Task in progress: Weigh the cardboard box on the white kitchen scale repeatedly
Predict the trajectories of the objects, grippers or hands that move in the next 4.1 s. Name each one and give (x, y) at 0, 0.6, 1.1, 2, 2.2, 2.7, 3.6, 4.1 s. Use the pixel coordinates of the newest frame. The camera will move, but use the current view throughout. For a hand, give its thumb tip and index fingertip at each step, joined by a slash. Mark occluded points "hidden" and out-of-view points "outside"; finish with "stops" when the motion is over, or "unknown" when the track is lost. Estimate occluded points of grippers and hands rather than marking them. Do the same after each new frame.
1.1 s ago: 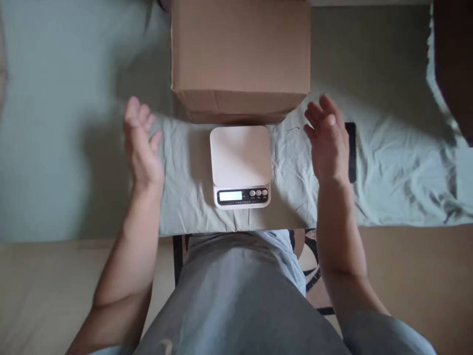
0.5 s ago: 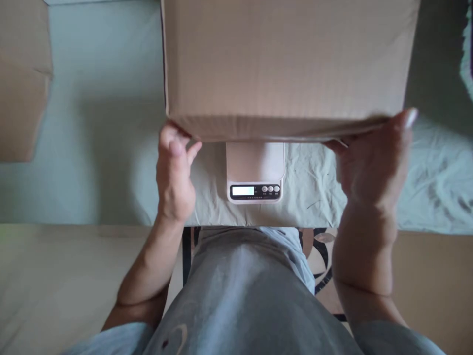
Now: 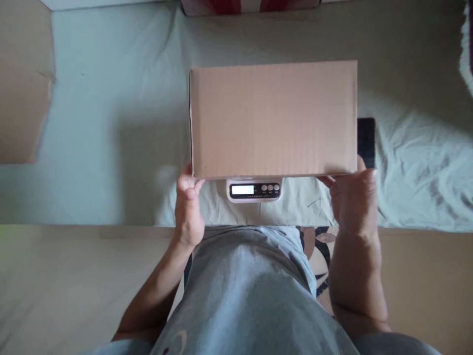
brown cardboard box: (273, 120) (277, 118) (281, 87) (261, 53) (261, 53) (281, 30) (270, 114) (270, 115)
left hand: (189, 189)/(198, 166) (176, 163)/(186, 155) (181, 163)/(191, 132) (181, 100)/(188, 91) (182, 103)/(184, 94) (175, 88)/(185, 58) (185, 175)/(179, 141) (165, 173)/(163, 139)
right hand: (376, 169)/(333, 146) (349, 158)/(325, 152) (394, 155)/(357, 128) (350, 89)/(319, 94) (343, 94)/(320, 97) (391, 76)/(347, 69) (374, 173)/(345, 138) (383, 172)/(359, 138)

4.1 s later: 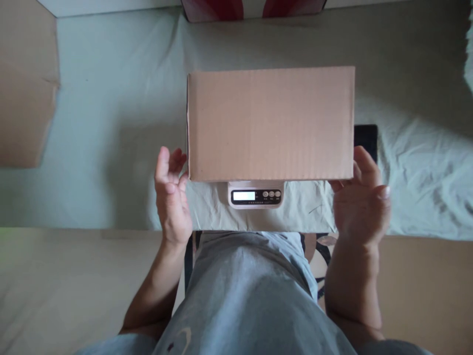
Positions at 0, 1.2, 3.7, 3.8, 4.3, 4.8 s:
brown cardboard box: (271, 124) (266, 66) (272, 135) (270, 135) (299, 72) (272, 51)
left hand: (168, 184)/(166, 150) (185, 105)/(192, 87) (175, 166)/(182, 154) (173, 175)/(176, 161) (172, 188)/(180, 150) (195, 111)/(197, 90)
right hand: (384, 185)/(360, 150) (361, 98)/(322, 89) unknown

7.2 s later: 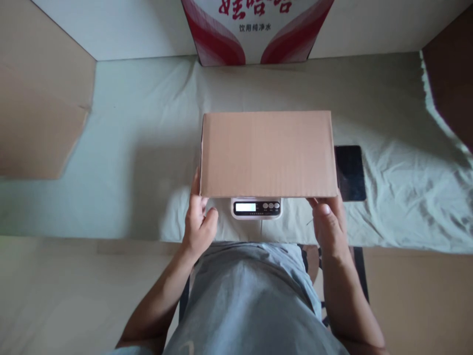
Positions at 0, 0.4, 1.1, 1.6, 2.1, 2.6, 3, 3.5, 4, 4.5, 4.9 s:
brown cardboard box: (268, 155) (268, 155) (268, 152) (274, 76) (264, 103) (264, 101) (264, 99) (279, 131) (272, 149) stops
left hand: (214, 205)/(197, 170) (208, 201)/(183, 168) (215, 208)/(199, 169) (227, 139)/(210, 96) (226, 142)/(209, 113) (214, 143)/(195, 116) (227, 143)/(216, 112) (221, 202)/(212, 161) (220, 211)/(215, 176) (215, 206)/(191, 168) (213, 205)/(189, 167)
right hand: (322, 206)/(319, 177) (348, 202)/(336, 172) (340, 204)/(323, 174) (341, 122)/(319, 113) (319, 130)/(308, 116) (333, 131)/(319, 118) (320, 123)/(302, 119) (360, 189)/(330, 169) (345, 208)/(320, 185) (354, 203)/(339, 168) (354, 202)/(339, 169)

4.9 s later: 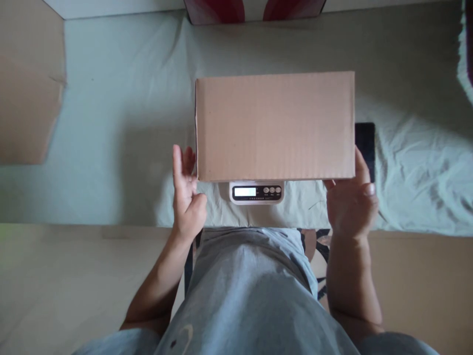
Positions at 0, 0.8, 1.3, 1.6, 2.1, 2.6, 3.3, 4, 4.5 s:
brown cardboard box: (275, 126) (296, 48) (265, 66) (265, 66) (265, 66) (297, 55) (272, 124) (272, 123) (277, 116)
left hand: (210, 189)/(179, 146) (222, 136)/(193, 79) (223, 126)/(207, 96) (216, 125)/(185, 88) (214, 125)/(189, 91) (221, 147)/(207, 92) (220, 197)/(212, 158) (215, 191)/(183, 149) (222, 192)/(213, 152)
right hand: (368, 184)/(353, 147) (402, 99)/(366, 99) (330, 98)/(310, 88) (345, 99)/(328, 88) (335, 100)/(321, 90) (390, 110)/(352, 110) (339, 187)/(320, 160) (350, 185)/(343, 147) (340, 185)/(323, 161)

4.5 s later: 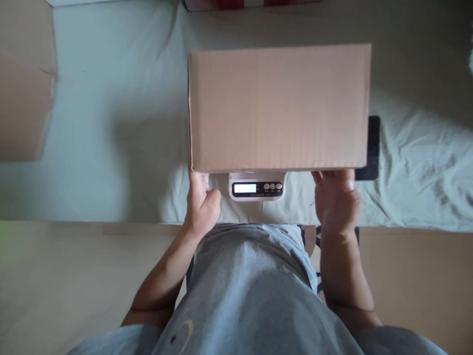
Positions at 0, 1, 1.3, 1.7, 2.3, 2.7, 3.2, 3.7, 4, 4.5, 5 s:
brown cardboard box: (279, 108) (265, 55) (266, 54) (266, 54) (286, 40) (279, 98) (272, 116) (273, 115) (273, 115) (295, 76) (273, 47)
left hand: (222, 189)/(212, 147) (224, 119)/(202, 81) (215, 121)/(179, 78) (204, 120)/(175, 84) (223, 125)/(204, 72) (216, 191)/(206, 147) (217, 190)/(186, 145) (209, 186)/(175, 148) (209, 187)/(176, 148) (221, 175)/(197, 129) (221, 126)/(192, 71)
right hand: (344, 181)/(327, 156) (325, 94)/(310, 79) (345, 94)/(335, 76) (349, 95)/(336, 81) (376, 83)/(344, 83) (358, 184)/(336, 153) (351, 186)/(349, 143) (368, 185)/(364, 142) (365, 186)/(361, 144) (384, 163)/(357, 130) (333, 88)/(323, 76)

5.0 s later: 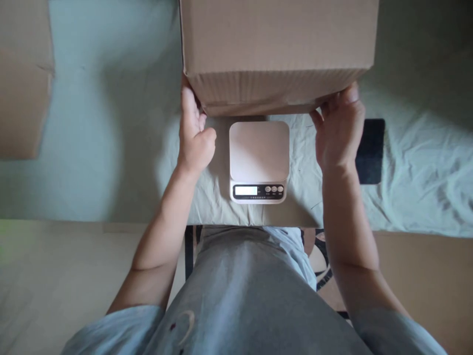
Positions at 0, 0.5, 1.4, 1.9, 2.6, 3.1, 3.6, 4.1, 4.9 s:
brown cardboard box: (278, 47) (270, 58) (269, 55) (286, 74) (275, 120) (275, 120) (275, 115) (287, 46) (267, 56)
left hand: (222, 127)/(194, 71) (222, 131)/(201, 89) (224, 128)/(200, 81) (222, 186)/(207, 133) (214, 195)/(175, 150) (204, 195)/(173, 153) (221, 201)/(203, 157) (213, 108)/(207, 72) (166, 105)/(175, 89)
right hand: (341, 92)/(330, 78) (335, 99)/(321, 77) (337, 89)/(319, 71) (384, 167)/(345, 140) (379, 191)/(360, 148) (384, 189)/(361, 149) (366, 191)/(336, 163) (383, 67)/(357, 67) (376, 92)/(343, 84)

